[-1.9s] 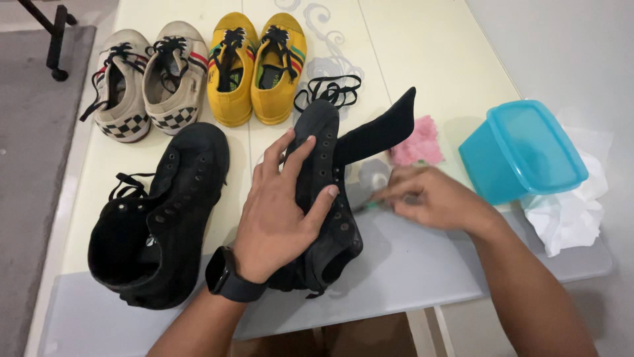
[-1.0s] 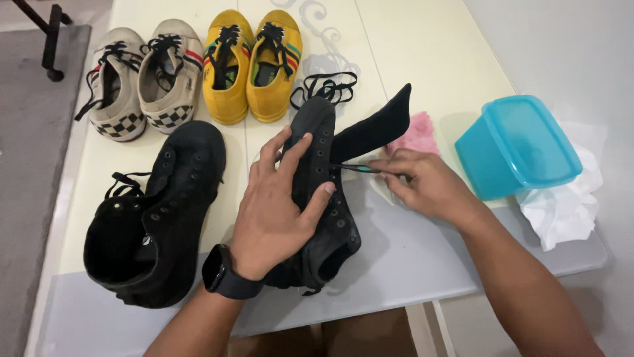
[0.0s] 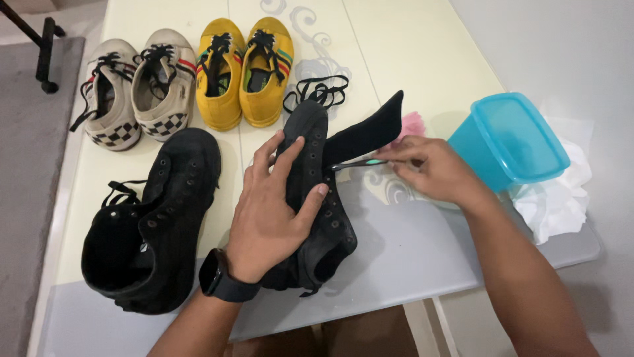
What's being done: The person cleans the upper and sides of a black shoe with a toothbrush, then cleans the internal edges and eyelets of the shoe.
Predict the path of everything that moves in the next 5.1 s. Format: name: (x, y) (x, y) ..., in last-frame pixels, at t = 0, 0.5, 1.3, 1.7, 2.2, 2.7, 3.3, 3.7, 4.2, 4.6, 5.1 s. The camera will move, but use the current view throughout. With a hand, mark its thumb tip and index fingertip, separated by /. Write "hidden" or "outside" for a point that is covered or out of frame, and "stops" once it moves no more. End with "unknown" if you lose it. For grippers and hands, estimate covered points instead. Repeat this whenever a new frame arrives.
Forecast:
unlaced black high-top shoe: (310, 197) (309, 198) (310, 197) (310, 197) (310, 197) (309, 197) (309, 197) (309, 198) (309, 197) (305, 194) (318, 174)
black and green toothbrush: (372, 162) (372, 171) (377, 206) (374, 238) (350, 202) (355, 176) (361, 210) (367, 197) (387, 170) (415, 119) (382, 135)
left hand: (322, 193)/(302, 145) (323, 193)/(303, 146) (321, 192)/(302, 145) (323, 192)/(305, 145) (323, 192)/(303, 146) (323, 192)/(303, 145) (323, 193)/(303, 146) (322, 193)/(302, 145) (319, 191)/(274, 141) (299, 182)/(259, 149) (298, 165)/(275, 148)
right hand: (394, 171)/(375, 162) (393, 178)/(371, 173) (397, 207)/(376, 206) (361, 256)/(344, 258) (375, 209)/(350, 206) (375, 188)/(356, 178) (382, 215)/(356, 215) (386, 202)/(364, 199) (411, 176)/(388, 173) (398, 161)/(414, 159) (367, 201)/(394, 185)

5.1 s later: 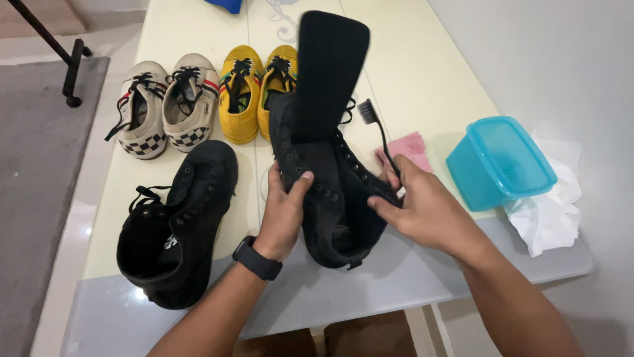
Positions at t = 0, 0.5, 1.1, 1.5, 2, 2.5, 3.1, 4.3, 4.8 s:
unlaced black high-top shoe: (327, 183) (334, 181) (347, 170) (347, 173) (345, 174) (338, 175) (334, 175) stops
black and green toothbrush: (385, 149) (376, 143) (423, 147) (441, 168) (452, 163) (421, 147) (381, 202) (383, 180) (403, 171)
left hand: (309, 175)/(288, 160) (321, 183)/(304, 177) (315, 181)/(300, 154) (319, 188)/(297, 155) (316, 191)/(294, 153) (308, 199)/(288, 165) (310, 195)/(284, 164) (305, 187)/(295, 156) (302, 189)/(296, 157)
right hand: (371, 208)/(395, 193) (372, 174)/(380, 171) (416, 135)/(424, 159) (400, 138)/(424, 173) (396, 142)/(428, 179) (387, 140)/(418, 167) (402, 217)/(392, 205) (405, 187)/(387, 182) (423, 181)/(410, 175)

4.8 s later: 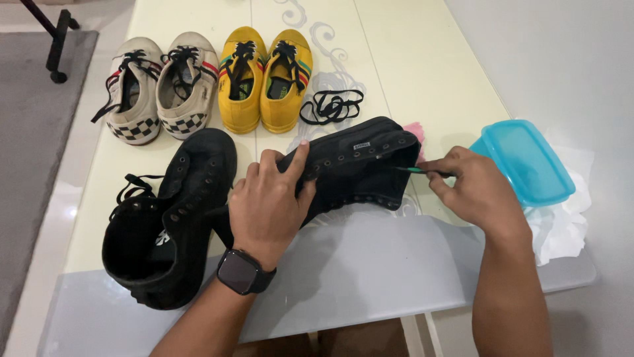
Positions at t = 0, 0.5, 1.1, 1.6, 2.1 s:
black and green toothbrush: (414, 170) (376, 211) (392, 209) (397, 214) (398, 215)
right hand: (434, 182)/(420, 174) (390, 229)/(382, 229) (409, 231)/(399, 225) (416, 234)/(406, 218) (416, 234)/(406, 215)

